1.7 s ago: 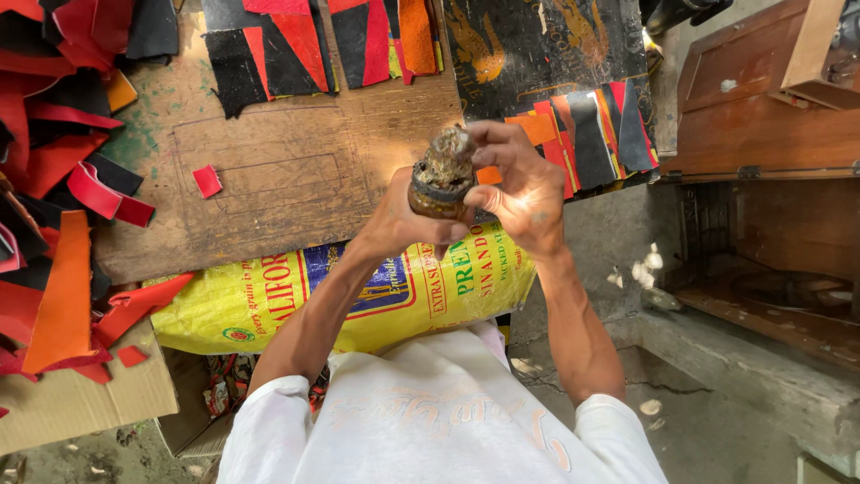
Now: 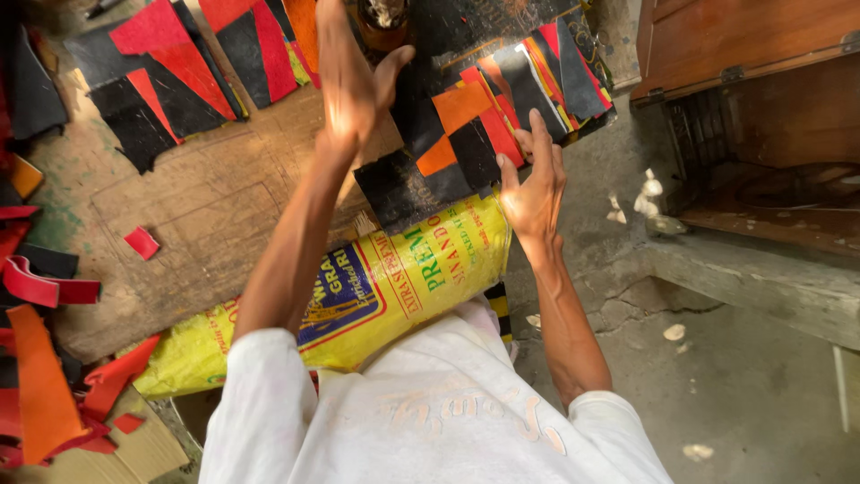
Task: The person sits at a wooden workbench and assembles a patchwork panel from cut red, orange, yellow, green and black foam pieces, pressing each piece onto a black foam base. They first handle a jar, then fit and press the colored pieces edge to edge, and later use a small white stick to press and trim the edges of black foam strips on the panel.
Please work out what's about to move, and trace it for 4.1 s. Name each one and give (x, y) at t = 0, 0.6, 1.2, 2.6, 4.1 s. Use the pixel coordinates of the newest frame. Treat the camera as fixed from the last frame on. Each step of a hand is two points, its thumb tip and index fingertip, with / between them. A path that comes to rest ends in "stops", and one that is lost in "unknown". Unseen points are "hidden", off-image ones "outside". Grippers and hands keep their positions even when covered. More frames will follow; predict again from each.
small orange, black and red foam panel: (474, 130) (474, 130) (490, 118) (304, 168) (354, 139)
black, orange, yellow and green foam panel: (435, 155) (435, 155) (435, 155) (279, 201) (143, 294)
right hand: (504, 160)/(536, 113) (503, 158)/(537, 99) (501, 144)/(549, 84) (329, 167)/(287, 131) (343, 158)/(331, 136)

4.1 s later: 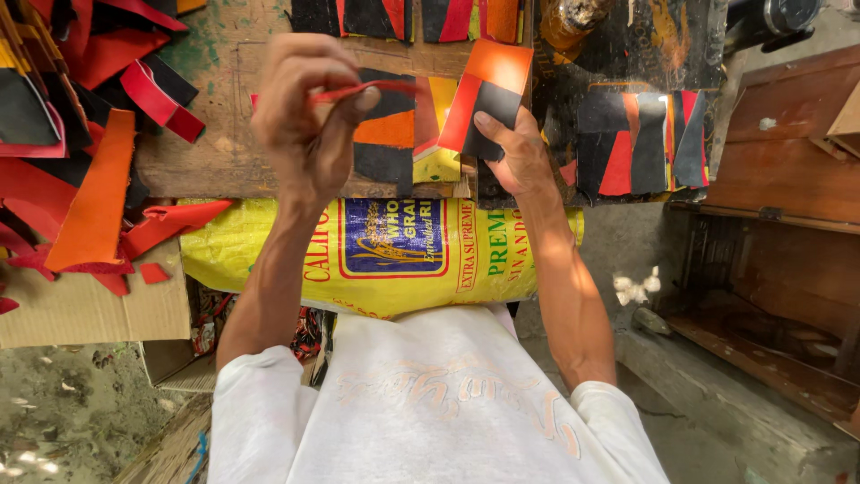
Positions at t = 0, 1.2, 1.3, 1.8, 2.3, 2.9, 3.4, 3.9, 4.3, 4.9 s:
small orange, black and red foam panel: (486, 100) (498, 114) (497, 114) (512, 105) (508, 107) (506, 108) (502, 110) (497, 113) (494, 121) (493, 127)
narrow red foam strip: (360, 91) (357, 92) (377, 104) (446, 95) (449, 101) (447, 103) (443, 106) (444, 107) (441, 117) (443, 121)
left hand: (379, 99)/(362, 92) (379, 123)/(351, 94) (389, 121)/(374, 94) (438, 160)/(450, 116) (441, 166)/(453, 122) (444, 166)/(454, 123) (440, 164)/(447, 120) (444, 155)/(448, 120) (441, 158)/(443, 127) (441, 164)/(446, 103)
right hand: (478, 110)/(472, 86) (485, 145)/(480, 131) (482, 150)/(480, 132) (473, 154)/(484, 120) (471, 155)/(485, 119) (470, 156)/(485, 120) (458, 168)/(478, 122) (461, 161)/(476, 129) (458, 166)/(471, 138) (465, 164)/(470, 129)

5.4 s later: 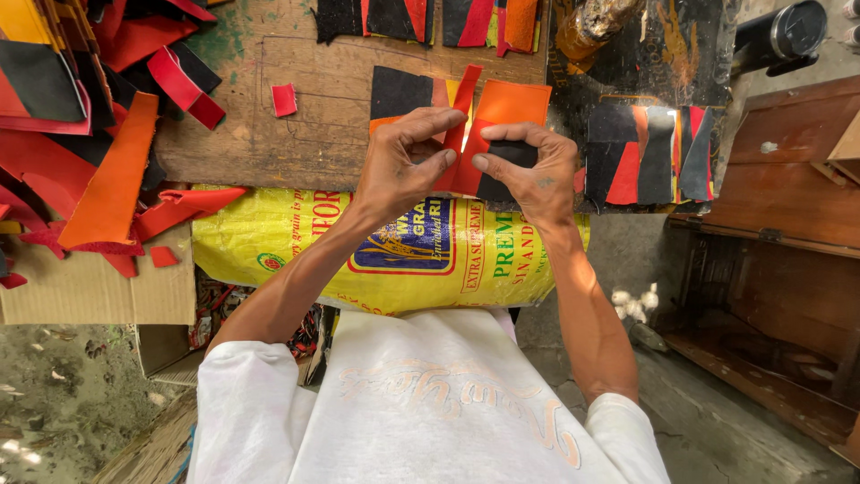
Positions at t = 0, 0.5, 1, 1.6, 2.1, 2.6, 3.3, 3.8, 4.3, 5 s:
small orange, black and red foam panel: (505, 137) (503, 141) (500, 151) (498, 156) (490, 180) (489, 182) (489, 178) (485, 191) stops
narrow red foam strip: (456, 126) (455, 132) (454, 141) (453, 146) (452, 168) (447, 167) (448, 169) (446, 176) (447, 181) (448, 184)
left hand: (451, 156)/(461, 112) (451, 159)/(457, 115) (454, 153)/(460, 128) (454, 157)/(458, 131) (458, 165)/(467, 132) (454, 156)/(455, 130) (457, 165)/(460, 129) (454, 166)/(456, 133) stops

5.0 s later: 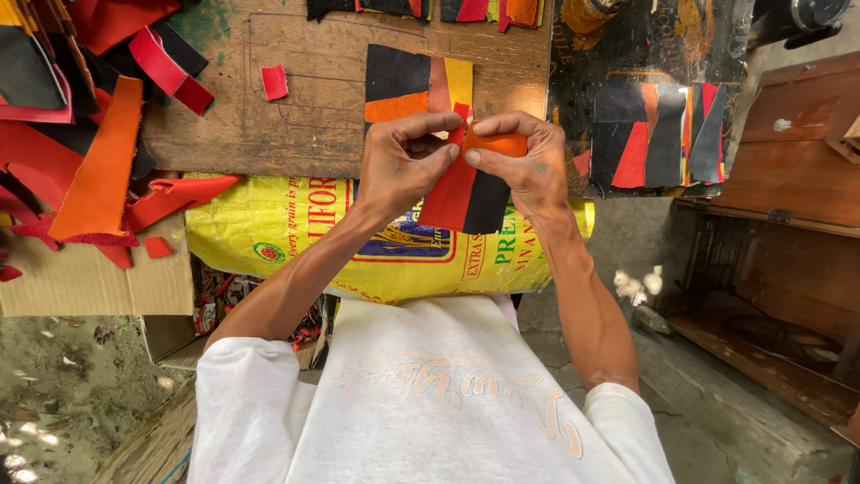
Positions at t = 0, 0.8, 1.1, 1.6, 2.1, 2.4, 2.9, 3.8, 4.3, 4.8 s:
small orange, black and red foam panel: (486, 177) (483, 179) (483, 174) (484, 170) (484, 171) (486, 171) (488, 166) (488, 153) (490, 147) (533, 87)
narrow red foam strip: (446, 168) (444, 172) (445, 169) (445, 164) (445, 165) (447, 164) (449, 160) (448, 145) (457, 141) (485, 83)
left hand: (454, 147)/(457, 119) (453, 145)/(454, 119) (452, 140)/(450, 115) (454, 134)/(438, 109) (454, 136)/(442, 113) (458, 137)/(449, 113) (458, 143)/(448, 109) (448, 124)/(431, 97) (456, 116)/(441, 95) (474, 53)/(450, 15)
right hand: (470, 159)/(480, 131) (465, 159)/(473, 138) (464, 151)/(475, 129) (471, 144)/(478, 129) (471, 145)/(479, 125) (469, 146)/(477, 111) (475, 152)/(490, 97) (471, 143)/(506, 79) (482, 144)/(515, 73) (513, 129)/(532, 97)

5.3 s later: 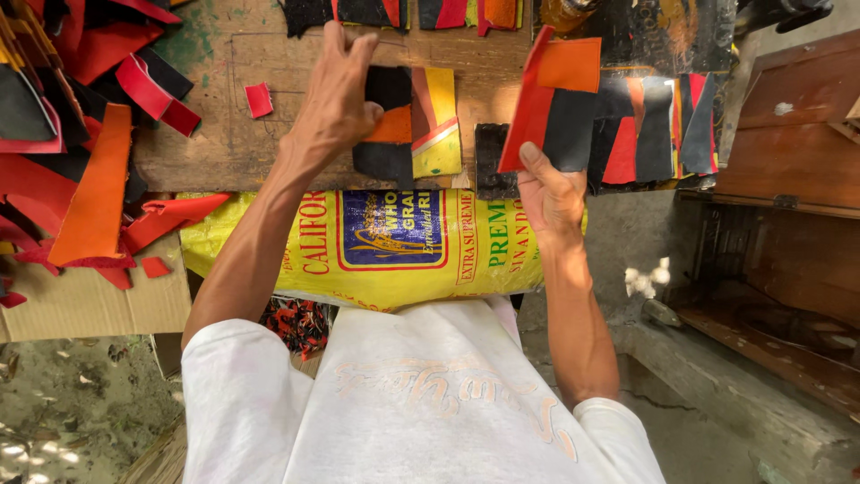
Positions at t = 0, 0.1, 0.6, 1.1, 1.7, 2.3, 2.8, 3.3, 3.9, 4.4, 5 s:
small orange, black and red foam panel: (559, 104) (568, 105) (532, 77) (538, 65) (578, 42) (569, 41) (567, 43) (565, 44) (560, 48) (559, 49) (528, 81)
narrow red foam strip: (525, 98) (555, 105) (491, 78) (491, 65) (519, 40) (512, 40) (512, 41) (509, 42) (506, 45) (506, 46) (486, 61)
black, orange, yellow and green foam panel: (406, 124) (410, 122) (433, 82) (427, 76) (402, 36) (404, 39) (406, 38) (400, 41) (401, 44) stops
left hand: (380, 116)/(378, 48) (385, 113)/(391, 82) (379, 166)/(368, 125) (444, 146)/(452, 117) (449, 112)/(433, 63) (462, 122)/(439, 66) (463, 123)/(441, 66) (462, 120)/(438, 66) (462, 120)/(439, 71) (462, 116)/(440, 74) (446, 112)/(424, 72)
right hand: (533, 149)/(552, 110) (550, 140)/(541, 127) (514, 121)/(520, 73) (519, 107)/(525, 74) (511, 104)/(534, 68) (501, 111)/(537, 64) (499, 110)/(533, 69) (487, 119)/(522, 77) (485, 121)/(527, 81) (492, 119)/(535, 81) (539, 113)/(570, 75)

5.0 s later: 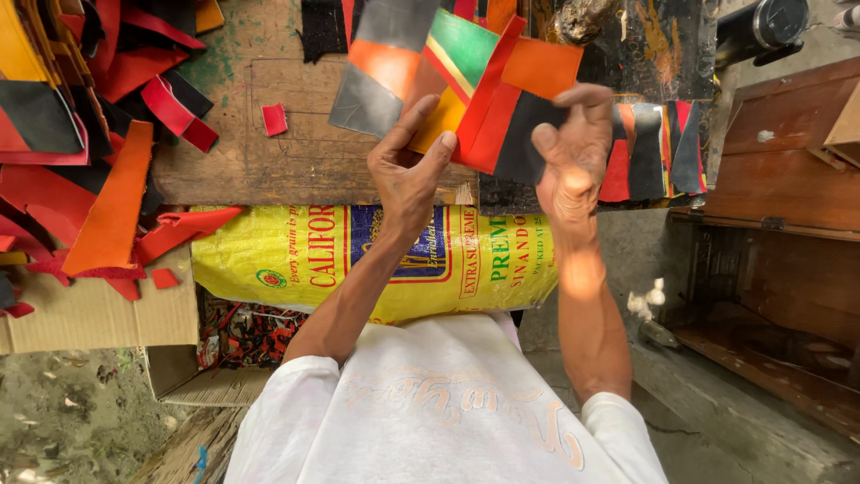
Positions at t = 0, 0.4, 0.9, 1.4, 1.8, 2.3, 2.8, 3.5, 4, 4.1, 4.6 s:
small orange, black and red foam panel: (525, 108) (517, 107) (517, 108) (512, 112) (514, 112) (511, 115) (507, 117) (504, 118) (503, 120) (502, 120) (514, 108)
narrow red foam strip: (486, 89) (482, 82) (479, 89) (476, 91) (478, 93) (475, 95) (473, 96) (470, 98) (470, 99) (470, 99) (471, 109)
black, orange, yellow and green foam panel: (414, 75) (392, 66) (394, 69) (398, 72) (397, 73) (397, 75) (396, 75) (398, 78) (396, 79) (395, 77) (423, 103)
left hand: (449, 135)/(429, 98) (441, 129)/(416, 92) (443, 126)/(414, 88) (435, 129)/(416, 95) (438, 127)/(415, 94) (440, 126)/(418, 98) (439, 127)/(416, 99) (435, 120)/(416, 102) (437, 119)/(420, 105) (438, 119)/(421, 105) (425, 205)/(422, 136)
right hand: (536, 136)/(565, 102) (494, 117)/(504, 86) (470, 119)/(490, 100) (470, 119)/(490, 99) (469, 121)/(490, 103) (470, 122)/(489, 105) (468, 123)/(488, 104) (462, 123)/(482, 107) (461, 124)/(481, 109) (461, 125)/(481, 111) (475, 132)/(490, 116)

